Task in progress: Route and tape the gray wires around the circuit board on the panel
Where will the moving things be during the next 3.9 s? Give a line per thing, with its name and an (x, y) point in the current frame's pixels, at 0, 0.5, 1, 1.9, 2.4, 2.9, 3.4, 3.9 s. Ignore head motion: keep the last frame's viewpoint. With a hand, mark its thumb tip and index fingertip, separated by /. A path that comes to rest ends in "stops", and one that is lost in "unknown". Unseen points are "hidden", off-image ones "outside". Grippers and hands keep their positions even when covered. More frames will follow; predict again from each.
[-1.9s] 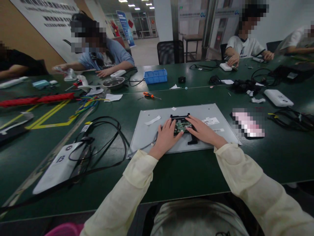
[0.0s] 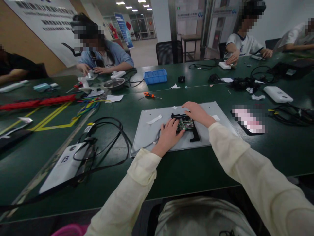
small white tape piece: (175, 108) (173, 107) (179, 105) (175, 113) stops
right hand: (186, 111)/(181, 108) (176, 108)/(175, 110) (181, 104)/(179, 105) (178, 112)/(175, 113) (178, 114)/(175, 115) (178, 114)/(176, 115) (202, 112)/(198, 109) (209, 120)/(205, 118)

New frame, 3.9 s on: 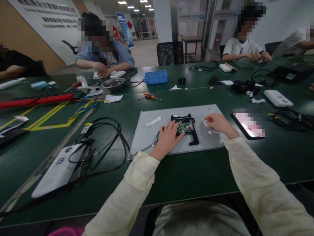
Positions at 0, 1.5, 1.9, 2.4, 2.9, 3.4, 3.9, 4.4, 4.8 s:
long white tape strip: (154, 121) (154, 121) (154, 121) (154, 121) (154, 121) (154, 121) (157, 121) (161, 120) (161, 121)
short white tape strip: (206, 122) (196, 127) stops
left hand: (182, 133)/(180, 124) (184, 134)/(182, 123) (192, 135)/(196, 130) (190, 136)/(196, 130) (189, 135)/(195, 127) (150, 121)/(149, 116) (153, 122)/(153, 121) (157, 122)/(162, 117) (157, 123)/(159, 120)
right hand: (209, 123)/(204, 121) (198, 125)/(198, 125) (197, 126)/(197, 126) (198, 127)/(196, 128) (201, 125)/(197, 126) (201, 122)/(198, 123) (200, 124)/(196, 125) stops

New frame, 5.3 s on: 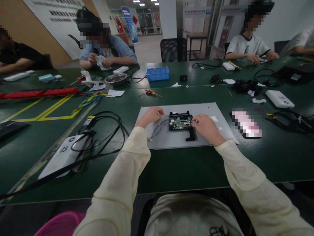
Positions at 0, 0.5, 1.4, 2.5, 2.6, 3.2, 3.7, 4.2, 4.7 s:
long white tape strip: (161, 115) (152, 118) (158, 130) (160, 131) (161, 131) (160, 132) (160, 132) (160, 132) (158, 130)
left hand: (160, 117)/(163, 116) (149, 111)/(150, 110) (153, 124)/(152, 124) (161, 131)/(159, 131) (161, 131)/(159, 131) (161, 134)/(159, 130) (159, 131)/(156, 128) (154, 128)/(155, 128) (155, 123)/(157, 123)
right hand: (196, 122)/(192, 122) (195, 122)/(192, 122) (183, 128)/(176, 123) (162, 152)/(160, 140) (162, 152)/(160, 140) (163, 151)/(161, 142) (165, 152)/(162, 144) (166, 153)/(163, 144) (171, 142)/(166, 136)

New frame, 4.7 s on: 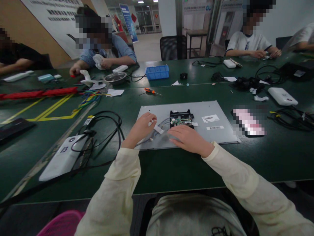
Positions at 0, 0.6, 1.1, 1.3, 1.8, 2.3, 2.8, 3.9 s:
long white tape strip: (158, 129) (162, 131) hidden hidden hidden hidden (161, 116) (146, 122)
short white tape strip: (195, 124) (195, 123) (195, 123) (197, 121) (206, 118) stops
left hand: (156, 122)/(157, 122) (164, 126)/(164, 122) (169, 133)/(169, 131) (166, 131)/(168, 131) (159, 126)/(163, 124) (158, 125)/(160, 121) (166, 115)/(169, 111) (175, 109)/(173, 106)
right hand: (172, 141)/(167, 135) (196, 123)/(194, 122) (197, 124)/(196, 124) (201, 121)/(200, 122) (208, 116)/(210, 113) (202, 116)/(200, 112) (185, 129)/(181, 122) (185, 127)/(180, 122)

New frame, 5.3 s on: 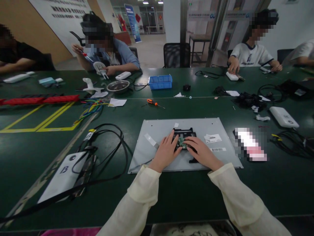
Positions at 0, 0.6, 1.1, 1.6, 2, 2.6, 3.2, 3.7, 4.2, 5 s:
short white tape strip: (208, 137) (208, 137) (208, 137) (208, 137) (210, 137) (201, 139) (198, 142) stops
left hand: (181, 148)/(180, 136) (181, 148)/(180, 137) (181, 148)/(180, 136) (182, 148)/(181, 137) (182, 148)/(181, 136) (183, 148)/(185, 137) (196, 154)/(197, 145) (195, 153)/(198, 146) (195, 153)/(198, 146) (176, 124)/(178, 121)
right hand: (189, 148)/(183, 143) (190, 147)/(185, 137) (193, 144)/(189, 136) (211, 138)/(208, 133) (210, 139)/(207, 135) (205, 138)/(205, 138) (200, 141)/(202, 140) (199, 142)/(201, 142) (200, 144)/(197, 144) (200, 141)/(197, 139)

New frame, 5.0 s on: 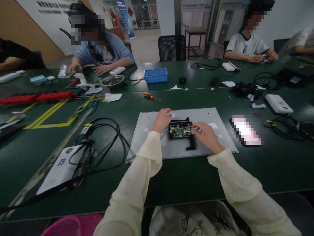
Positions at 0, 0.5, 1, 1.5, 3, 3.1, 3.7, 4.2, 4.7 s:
left hand: (170, 115)/(173, 112) (171, 117)/(173, 114) (172, 113)/(173, 110) (172, 115)/(173, 115) (180, 116)/(185, 116) (182, 118)/(187, 118) (192, 136)/(194, 132) stops
right hand: (195, 130)/(191, 128) (193, 131)/(189, 130) (192, 130)/(188, 127) (194, 129)/(191, 126) (199, 127)/(198, 127) (198, 127)/(198, 127) (195, 130)/(195, 130) (195, 131)/(194, 131) (195, 130)/(192, 129)

